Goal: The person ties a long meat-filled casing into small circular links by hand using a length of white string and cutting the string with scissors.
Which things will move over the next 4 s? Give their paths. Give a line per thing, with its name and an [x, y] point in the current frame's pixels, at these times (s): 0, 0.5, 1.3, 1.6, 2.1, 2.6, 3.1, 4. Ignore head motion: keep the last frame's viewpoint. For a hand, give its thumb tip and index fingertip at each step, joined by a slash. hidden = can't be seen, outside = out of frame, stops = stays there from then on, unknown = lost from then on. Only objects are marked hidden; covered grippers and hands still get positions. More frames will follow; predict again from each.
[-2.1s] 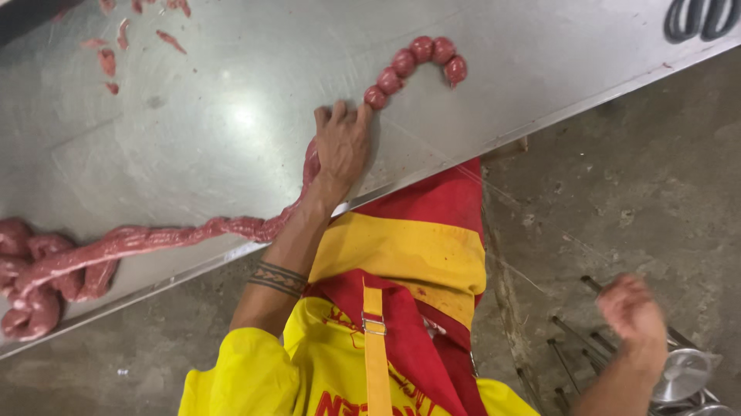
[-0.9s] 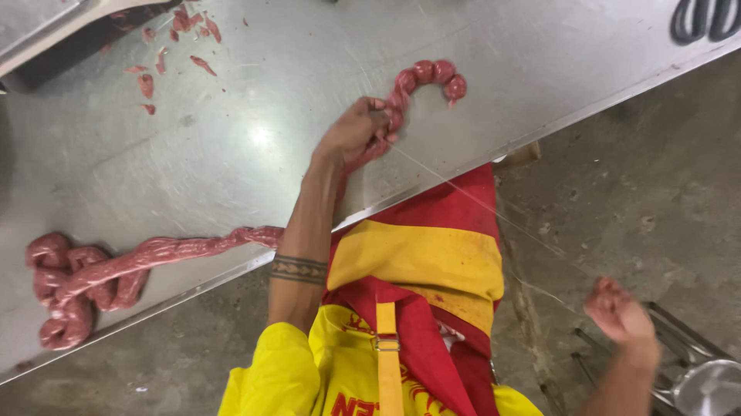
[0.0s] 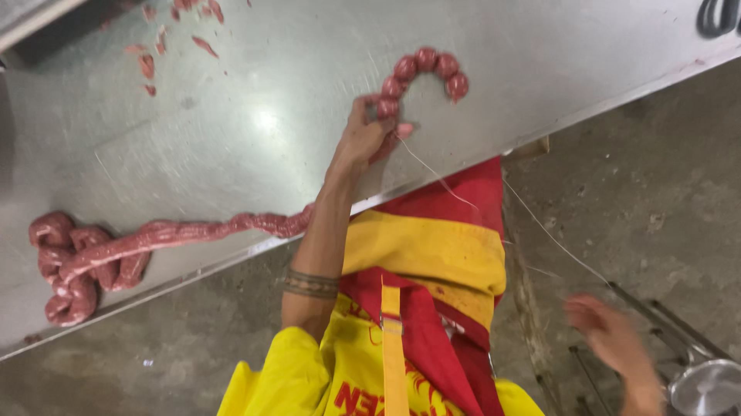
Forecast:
long meat-filled casing: [243, 222] [249, 230] [245, 214] [243, 224] [246, 236] [266, 236] [264, 171] [262, 231]
chain of round sausage links: [423, 59] [424, 66] [407, 54] [414, 66] [421, 67] [433, 60] [500, 7] outside
white string: [475, 208] [488, 179] [456, 210] [504, 188] [489, 210] [460, 166] [460, 166] [469, 143]
left hand: [386, 121]/[378, 99] [375, 130]/[372, 108] [372, 87]/[369, 60] [385, 84]/[384, 70] [393, 97]/[379, 76] [275, 245]/[257, 235] [223, 206]/[215, 225] [314, 177]/[297, 162]
right hand: [582, 324]/[564, 302] [392, 128]/[384, 95] [615, 315]/[599, 297] [613, 320]/[602, 300] [628, 297]/[628, 276] [562, 165]/[579, 149] [541, 10]/outside [406, 45]/outside

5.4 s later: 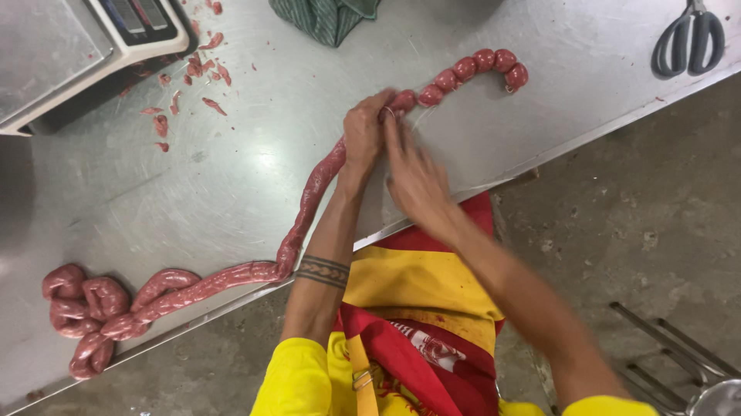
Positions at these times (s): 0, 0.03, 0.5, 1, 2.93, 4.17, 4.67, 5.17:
long meat-filled casing: [284, 263] [281, 264] [241, 271] [270, 270] [259, 273] [261, 271] [255, 268] [243, 268]
chain of round sausage links: [475, 65] [475, 65] [463, 70] [434, 90] [448, 77] [422, 83] [414, 88] [416, 90]
white string: [391, 114] [407, 137] [489, 231] hidden [486, 142] [456, 125] [453, 236] [438, 231]
left hand: [395, 111]/[390, 81] [394, 112]/[390, 87] [388, 132]/[405, 124] [382, 131]/[365, 89] [361, 136]/[349, 92] [346, 151]/[318, 116] [342, 144]/[337, 127] [336, 181]/[344, 144]
right hand: [414, 183]/[413, 138] [425, 207]/[429, 162] [605, 338]/[614, 320] [439, 85]/[438, 79] [557, 116]/[579, 97] [506, 86]/[529, 72] [587, 354]/[568, 341] [639, 197]/[666, 177]

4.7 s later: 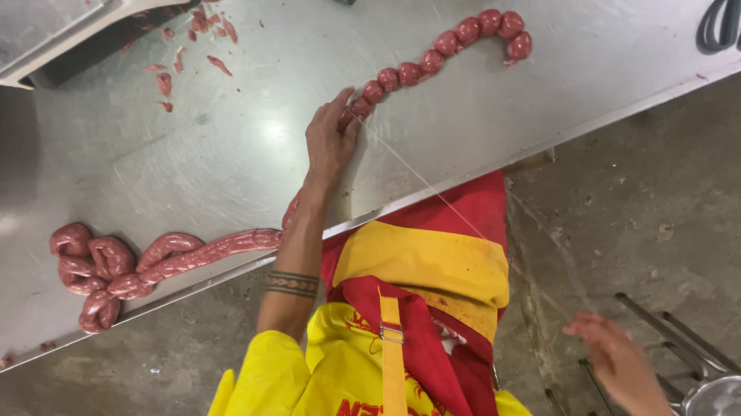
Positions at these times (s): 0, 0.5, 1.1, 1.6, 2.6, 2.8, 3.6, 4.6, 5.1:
long meat-filled casing: [261, 239] [248, 238] [251, 236] [250, 244] [239, 240] [241, 238] [224, 224] [210, 220] [213, 220]
chain of round sausage links: [438, 54] [439, 54] [428, 67] [426, 78] [431, 78] [426, 75] [457, 58] [449, 43] [436, 53]
white string: [463, 217] [448, 210] [431, 202] [507, 264] [451, 219] [487, 240] [501, 131] [500, 109] [473, 215]
left hand: [355, 115]/[351, 96] [347, 154]/[359, 114] [338, 130]/[329, 117] [341, 147]/[352, 139] [331, 154]/[320, 139] [335, 162]/[345, 139] [333, 108]/[335, 102] [326, 129]/[332, 128] [324, 122]/[324, 126]
right hand: [591, 342]/[572, 328] [660, 187]/[689, 168] [520, 298]/[500, 263] [562, 304]/[547, 293] [550, 298]/[538, 274] [622, 323]/[614, 317] [549, 53]/[586, 38] [387, 85]/[389, 77] [643, 321]/[638, 302]

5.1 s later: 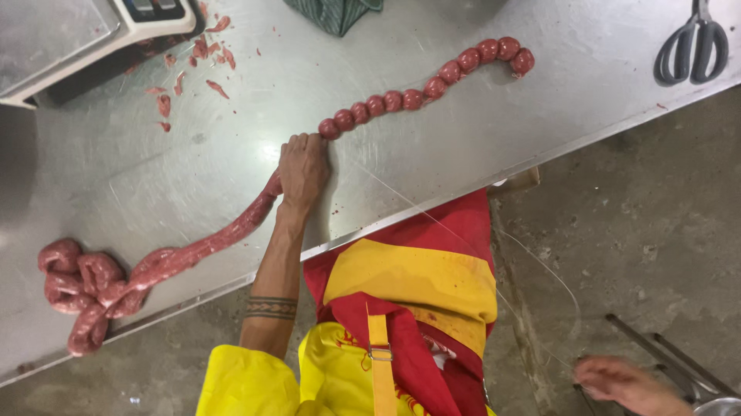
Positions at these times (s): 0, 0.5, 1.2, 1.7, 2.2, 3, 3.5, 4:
long meat-filled casing: [214, 243] [211, 242] [224, 243] [223, 243] [192, 252] stops
chain of round sausage links: [426, 92] [429, 93] [436, 93] [427, 100] [424, 88] [426, 90] [332, 72] hidden
white string: [463, 239] [472, 126] [488, 245] [480, 158] stops
black-handled scissors: [694, 40] [694, 40] [694, 40] [698, 42] [609, 81] [516, 125] [642, 102] hidden
left hand: [323, 152]/[323, 155] [307, 139]/[308, 128] [343, 130]/[340, 118] [339, 160]/[327, 151] [321, 166]/[319, 162] [348, 151]/[322, 118] [314, 41]/[305, 42] unknown
right hand: [627, 341]/[621, 323] [515, 85]/[530, 55] [592, 319]/[578, 302] [654, 63]/[692, 62] [598, 88]/[594, 97] [512, 141]/[515, 146] [586, 87]/[604, 95] [543, 86]/[557, 91]

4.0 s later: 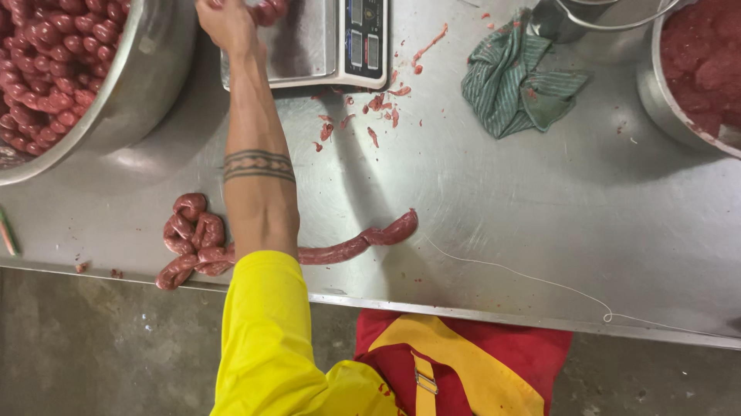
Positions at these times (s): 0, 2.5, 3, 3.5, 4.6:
long meat-filled casing: [307, 255] [307, 255] [288, 231] [284, 232] [453, 169]
white string: [550, 283] [550, 283] [550, 283] [550, 283] [517, 289]
right hand: [662, 237]/[677, 248] [612, 277]/[610, 283] [620, 288]/[624, 281] [597, 250]/[604, 248] [641, 273]/[662, 264]

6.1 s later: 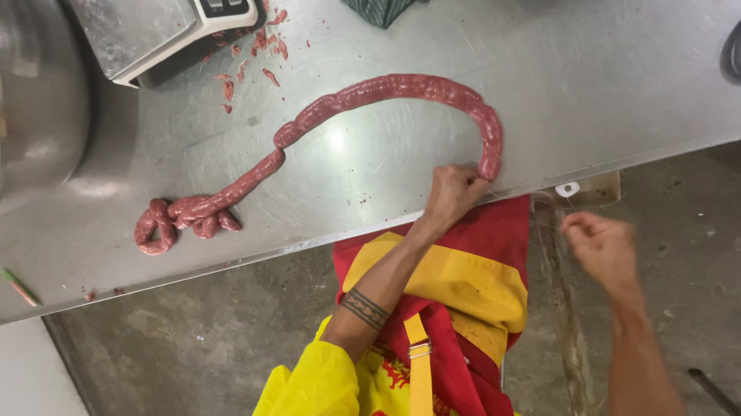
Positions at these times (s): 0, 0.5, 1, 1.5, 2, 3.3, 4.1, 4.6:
long meat-filled casing: [307, 119] [300, 114] [299, 113] [289, 95] [289, 95] [304, 129] [304, 125] [292, 135]
white string: [544, 199] [448, 187] [500, 201] [475, 215] stops
thin pricking needle: hidden hidden hidden hidden hidden [476, 154] [454, 132] [452, 57]
left hand: [480, 178]/[476, 176] [451, 213]/[466, 203] [467, 188]/[464, 190] outside unknown
right hand: [583, 227]/[574, 224] [479, 198]/[476, 183] [565, 221]/[560, 221] [579, 247]/[577, 241] [549, 164]/[550, 151] [480, 151]/[480, 144] [465, 133]/[463, 128] [446, 61]/[446, 62]

